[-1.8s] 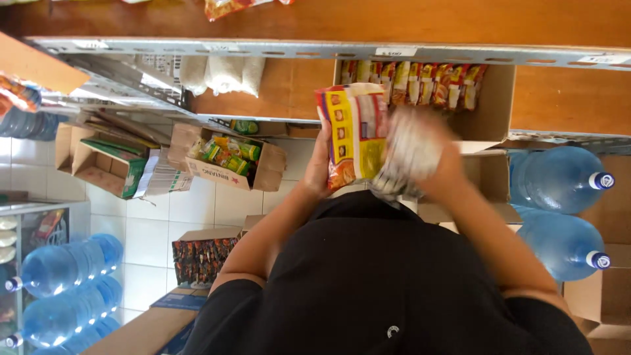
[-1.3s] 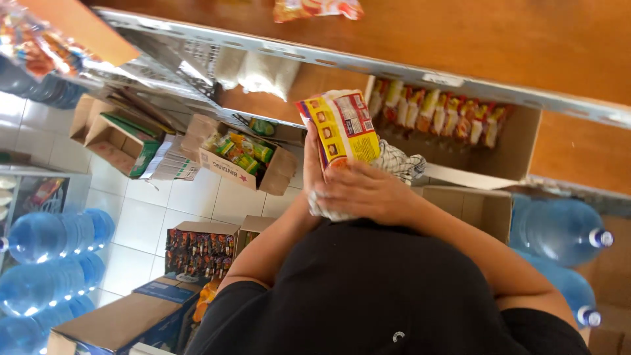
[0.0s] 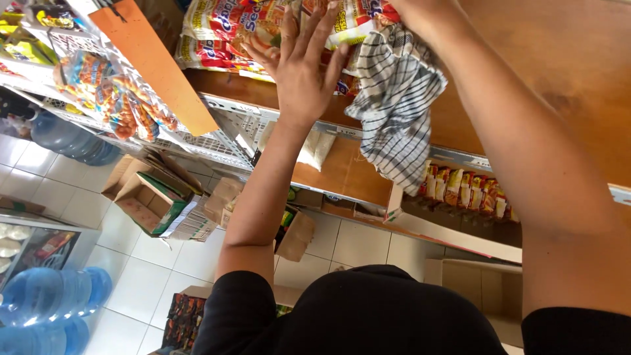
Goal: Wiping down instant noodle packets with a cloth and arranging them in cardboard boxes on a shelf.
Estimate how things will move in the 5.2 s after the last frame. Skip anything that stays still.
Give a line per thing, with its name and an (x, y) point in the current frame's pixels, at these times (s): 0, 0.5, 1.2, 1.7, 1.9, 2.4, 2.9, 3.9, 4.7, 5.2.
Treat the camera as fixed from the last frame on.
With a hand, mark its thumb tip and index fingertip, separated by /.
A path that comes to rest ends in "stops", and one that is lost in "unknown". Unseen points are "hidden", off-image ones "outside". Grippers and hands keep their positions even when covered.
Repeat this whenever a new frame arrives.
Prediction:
checkered cloth: (476, 163) (508, 170) (580, 296) (610, 318) (608, 318) (547, 304) (513, 296) (519, 256) (429, 238) (429, 236)
red-orange Mie Sedaap noodle packet: hidden hidden hidden (526, 223) (543, 226) (541, 257) (503, 251) (505, 251) (400, 202) (407, 196)
left hand: (340, 46)/(327, 9) (346, 84)/(332, 58) (549, 234)/(552, 227) (529, 221)/(521, 217) (539, 209)/(532, 213) (499, 241)/(500, 227) (471, 224)/(478, 223) (472, 225)/(484, 214) (379, 215)/(407, 201) (388, 220)/(358, 181)

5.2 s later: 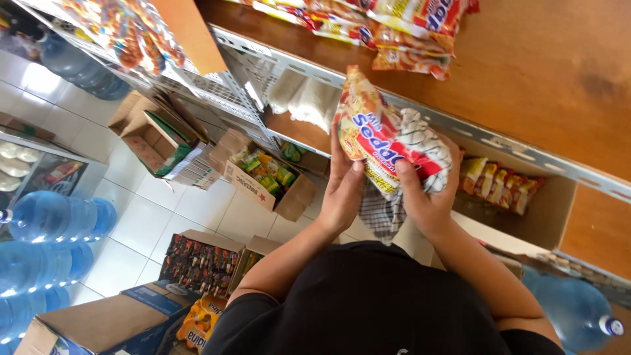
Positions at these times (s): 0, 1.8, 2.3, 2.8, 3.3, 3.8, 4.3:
checkered cloth: (399, 182) hidden (587, 294) (544, 253) (499, 257) (541, 231) (534, 237)
red-orange Mie Sedaap noodle packet: hidden hidden (466, 159) (508, 177) (513, 213) (507, 187) (506, 211)
left hand: (360, 162)/(338, 120) (419, 167)/(408, 163) (461, 173)/(457, 167) (472, 155)/(476, 160) (481, 188)/(489, 175) (454, 193)/(474, 194) (493, 176)/(513, 171)

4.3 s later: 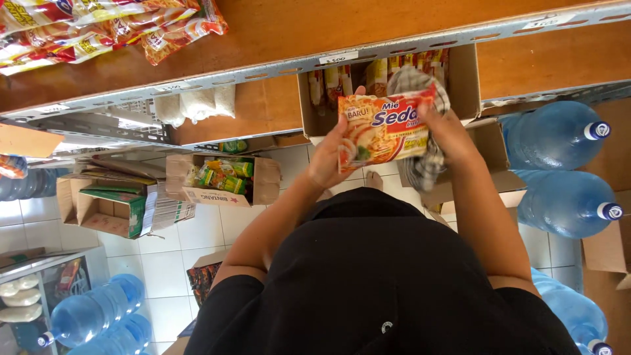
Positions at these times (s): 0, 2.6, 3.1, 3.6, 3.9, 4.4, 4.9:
checkered cloth: (426, 133) (339, 107) (499, 130) (459, 155) (485, 142) (413, 146) (449, 121)
red-orange Mie Sedaap noodle packet: hidden hidden hidden (347, 70) (362, 86) (390, 105) (388, 111)
right hand: (423, 103)/(420, 96) (348, 73)/(358, 69) (520, 97)/(523, 86) (471, 125)/(465, 120) (491, 109)/(480, 104) (421, 103)/(416, 91) (463, 96)/(464, 90)

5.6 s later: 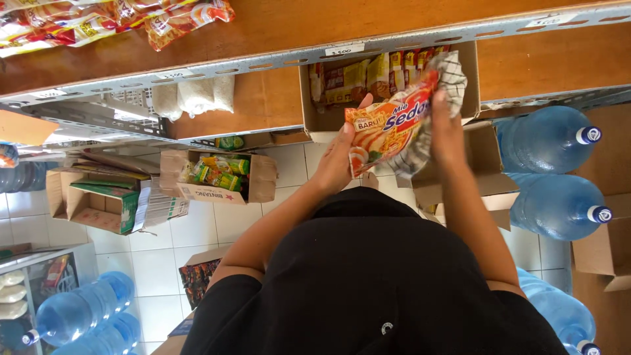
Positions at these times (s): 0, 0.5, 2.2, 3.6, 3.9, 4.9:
checkered cloth: (434, 118) (394, 155) (529, 126) (443, 103) (441, 110) (403, 94)
red-orange Mie Sedaap noodle packet: (392, 123) (336, 121) (263, 5) outside stops
red-orange Mie Sedaap noodle packet: (345, 84) (345, 84) (345, 84) (379, 101) (391, 119) (374, 132)
left hand: (348, 119)/(368, 94) (315, 136)/(349, 125) (395, 9)/(385, 7) (371, 113)/(380, 110) (362, 127)/(377, 119) (358, 129)/(383, 109)
right hand: (438, 94)/(443, 81) (371, 161)/(375, 137) (580, 120)/(592, 103) (392, 111)/(410, 68) (422, 87)/(413, 94) (384, 102)/(413, 51)

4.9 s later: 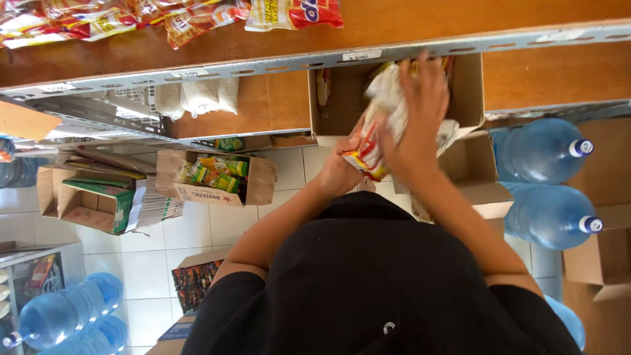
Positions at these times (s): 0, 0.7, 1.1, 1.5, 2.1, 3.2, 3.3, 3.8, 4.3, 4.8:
checkered cloth: (399, 108) (448, 146) (514, 145) (515, 141) (492, 140) (435, 149) (439, 147) (452, 124) (460, 144) (465, 100)
red-orange Mie Sedaap noodle packet: (370, 143) (340, 14) (320, 3) outside outside stops
red-orange Mie Sedaap noodle packet: (323, 89) (323, 89) (323, 89) (323, 89) hidden (400, 118) (397, 120) (434, 100) (419, 123) (390, 127)
left hand: (354, 139)/(379, 120) (334, 60)/outside unknown
right hand: (380, 116)/(410, 68) (507, 114)/(519, 94) (609, 114)/(611, 86) (573, 118)/(583, 99) (534, 126)/(533, 113) (423, 121)/(426, 105) (433, 118)/(435, 105) (379, 126)/(388, 86) (472, 104)/(469, 96) (447, 94)/(458, 76)

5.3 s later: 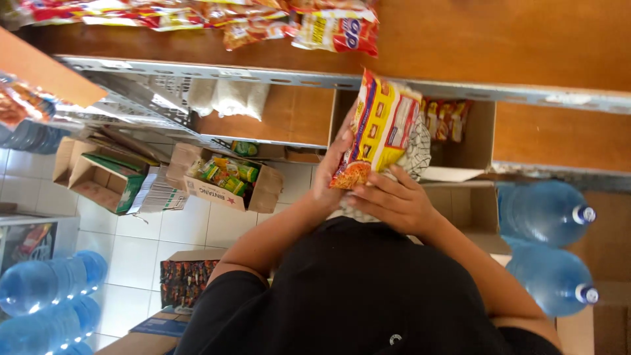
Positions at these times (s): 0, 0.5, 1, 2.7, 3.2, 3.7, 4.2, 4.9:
checkered cloth: (409, 158) (507, 195) (562, 204) (403, 73) (457, 199) (555, 225) (552, 206) (466, 187)
red-orange Mie Sedaap noodle packet: (414, 107) (414, 107) (414, 107) (414, 107) (414, 107) (414, 113) (391, 117) (438, 152)
right hand: (372, 199)/(356, 193) (584, 207)/(611, 187) outside outside (465, 209)/(496, 172) (567, 227)/(597, 206) (556, 212)/(588, 188) (482, 161)/(489, 151)

